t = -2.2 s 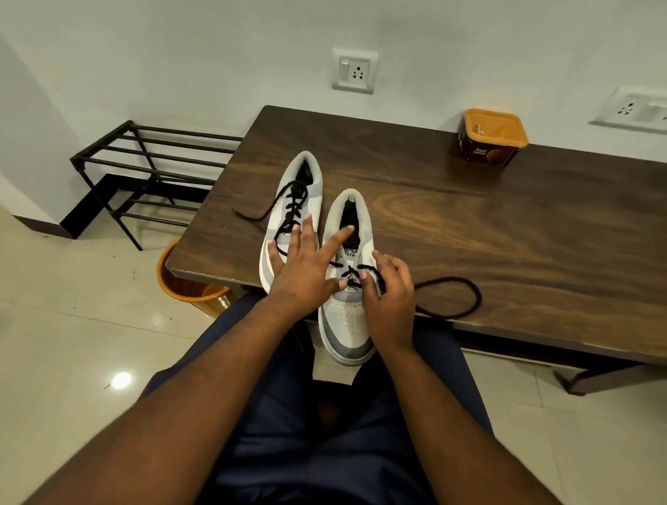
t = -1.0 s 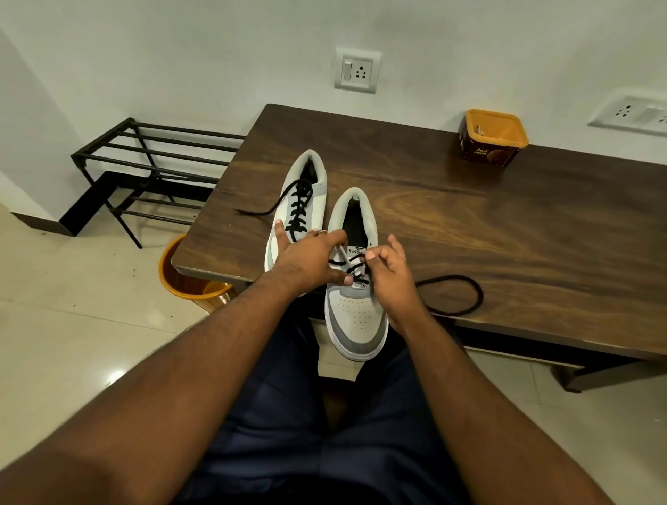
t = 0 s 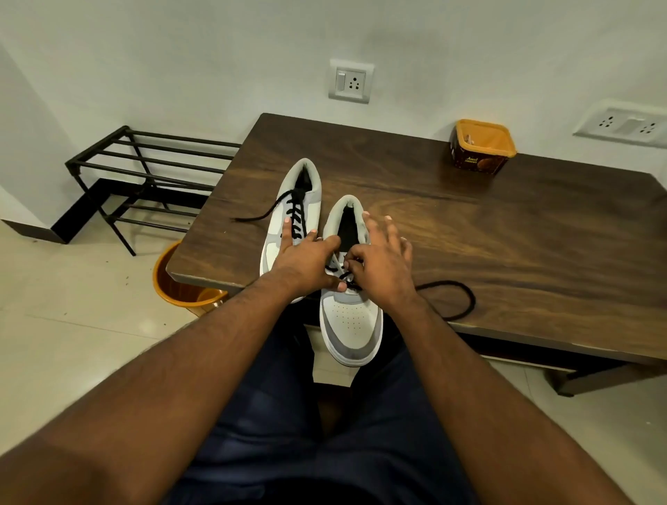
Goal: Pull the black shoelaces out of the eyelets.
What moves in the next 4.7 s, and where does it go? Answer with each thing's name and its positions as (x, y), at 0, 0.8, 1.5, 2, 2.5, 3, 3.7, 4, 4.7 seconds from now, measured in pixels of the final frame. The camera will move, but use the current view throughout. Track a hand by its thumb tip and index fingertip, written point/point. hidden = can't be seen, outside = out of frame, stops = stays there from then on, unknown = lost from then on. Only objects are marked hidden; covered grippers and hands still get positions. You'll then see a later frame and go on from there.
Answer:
black shoelace: (350, 274) (353, 271) (348, 274) (373, 276) (397, 285) (458, 271) (410, 276) stops
left hand: (348, 280)/(335, 253) (349, 282)/(335, 255) (348, 282)/(336, 254) (348, 281)/(335, 255) (348, 283)/(335, 255) (360, 257)/(354, 256) (341, 264)/(344, 267) (365, 257)/(354, 263) (359, 263)/(363, 258)
right hand: (345, 259)/(344, 261) (356, 255)/(354, 257) (348, 260)/(347, 264) (396, 225)/(395, 227) (468, 199)/(460, 194) (387, 255)/(393, 238) (355, 283)/(370, 280) stops

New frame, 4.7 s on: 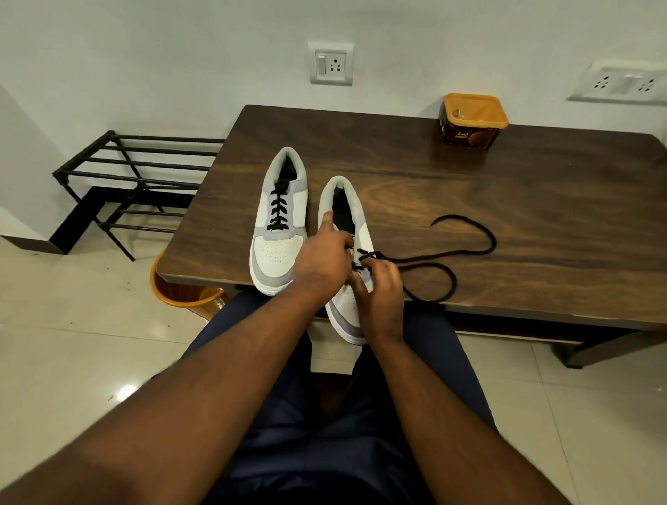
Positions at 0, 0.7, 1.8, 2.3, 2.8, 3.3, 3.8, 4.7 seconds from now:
black shoelace: (398, 260) (396, 259) (386, 256) (390, 259) (383, 257) (375, 254) (370, 255) (369, 255)
left hand: (348, 249)/(352, 244) (361, 241)/(357, 232) (318, 226)/(336, 217) (340, 240)/(346, 239) (332, 230)/(336, 225) (317, 214)/(324, 217) (346, 242)/(350, 230) (343, 261)/(347, 208)
right hand: (349, 270)/(360, 262) (349, 271)/(360, 267) (344, 270)/(361, 267) (345, 271)/(361, 268) (345, 270)/(360, 267) (347, 270)/(361, 266) (346, 269)/(362, 265) (362, 266)/(360, 261)

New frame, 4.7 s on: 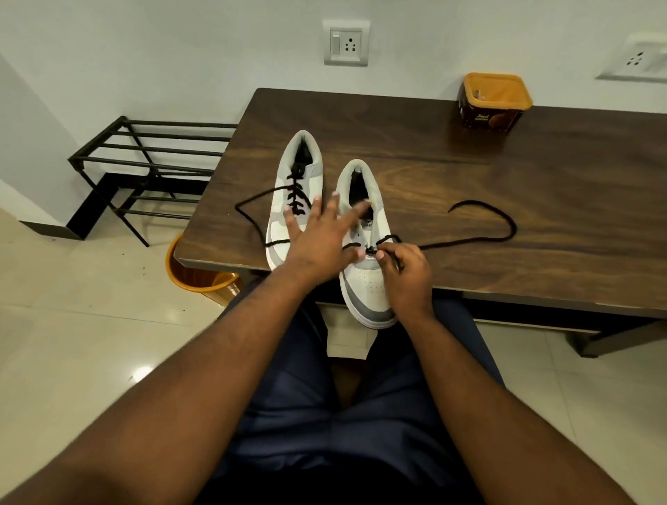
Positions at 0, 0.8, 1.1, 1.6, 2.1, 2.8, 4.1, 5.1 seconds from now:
black shoelace: (388, 241) (389, 241) (381, 245) (382, 244) (381, 250) (395, 259) (379, 250) (384, 250)
left hand: (362, 247)/(366, 192) (367, 266)/(379, 203) (371, 270)/(375, 204) (369, 270)/(373, 204) (363, 266)/(373, 204) (367, 271)/(372, 205) (361, 260)/(368, 210) (378, 267)/(364, 220)
right hand: (381, 252)/(378, 247) (367, 256)/(366, 269) (386, 238)/(385, 249) (377, 258)/(381, 266) (383, 248)/(380, 267) (401, 261)/(398, 267) (385, 249)/(387, 258) (389, 254)/(387, 250)

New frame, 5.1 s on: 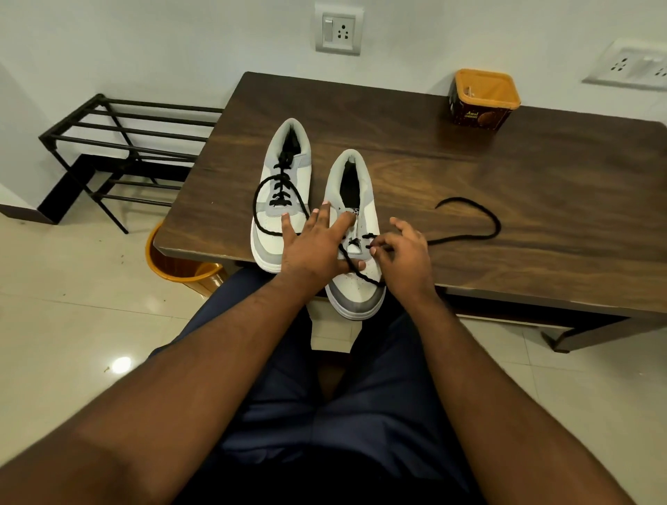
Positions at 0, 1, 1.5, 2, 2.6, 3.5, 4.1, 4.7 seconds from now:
black shoelace: (370, 244) (366, 243) (374, 241) (383, 243) (406, 243) (414, 238) (438, 240) (432, 235)
left hand: (364, 261)/(351, 214) (361, 262)/(344, 232) (365, 262)/(343, 228) (365, 262)/(340, 234) (362, 263)/(340, 230) (364, 262)/(340, 227) (363, 262)/(341, 236) (344, 240)/(334, 251)
right hand: (375, 248)/(373, 244) (371, 242)/(372, 238) (384, 244)/(386, 240) (394, 248)/(393, 227) (434, 240)/(437, 237) (444, 213)/(448, 209) (455, 186)/(462, 190) (345, 259)/(364, 240)

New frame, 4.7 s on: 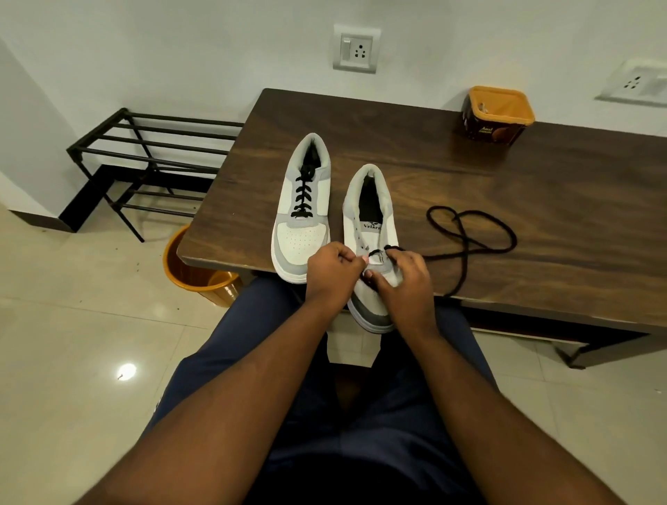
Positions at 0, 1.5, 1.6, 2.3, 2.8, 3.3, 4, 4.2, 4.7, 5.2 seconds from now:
black shoelace: (453, 250) (440, 251) (442, 250) (432, 250) (434, 251) (434, 252) (427, 252) (427, 253) (423, 245) (421, 245)
left hand: (365, 253)/(355, 263) (353, 258)/(354, 265) (351, 260)/(352, 267) (365, 250)/(349, 256) (357, 257)/(353, 263) (361, 275)/(350, 285) (356, 257)/(350, 265) (357, 265)/(349, 271) (354, 243)/(337, 256) (365, 271)/(349, 274)

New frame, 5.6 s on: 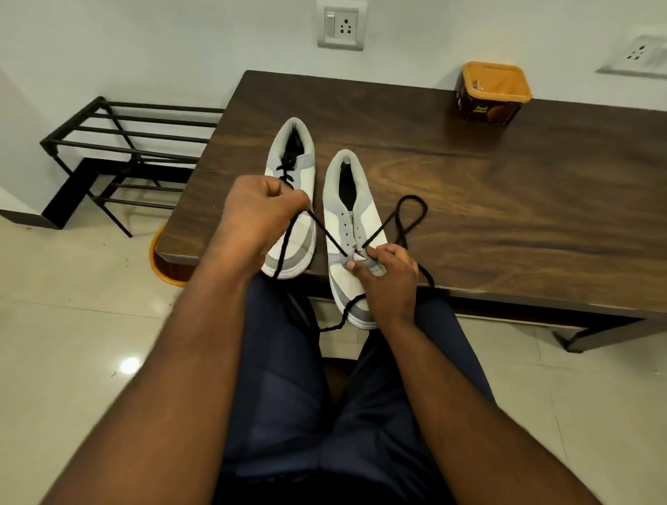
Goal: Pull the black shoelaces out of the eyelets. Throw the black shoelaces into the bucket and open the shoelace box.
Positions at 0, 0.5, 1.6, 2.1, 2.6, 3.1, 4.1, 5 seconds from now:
black shoelace: (344, 251) (369, 243) (356, 307) (351, 240) (351, 151) (310, 45) (69, 78) (150, 224)
left hand: (308, 201)/(299, 211) (334, 246)/(333, 248) (300, 193)/(309, 198) (343, 215)/(365, 222) (361, 135)/(365, 112) outside outside (125, 179)/(136, 174)
right hand: (349, 260)/(366, 249) (347, 257)/(365, 247) (368, 274)/(372, 265) (353, 215)/(358, 210) outside (272, 124)/(276, 65) (96, 66)/(87, 62) (166, 193)/(158, 191)

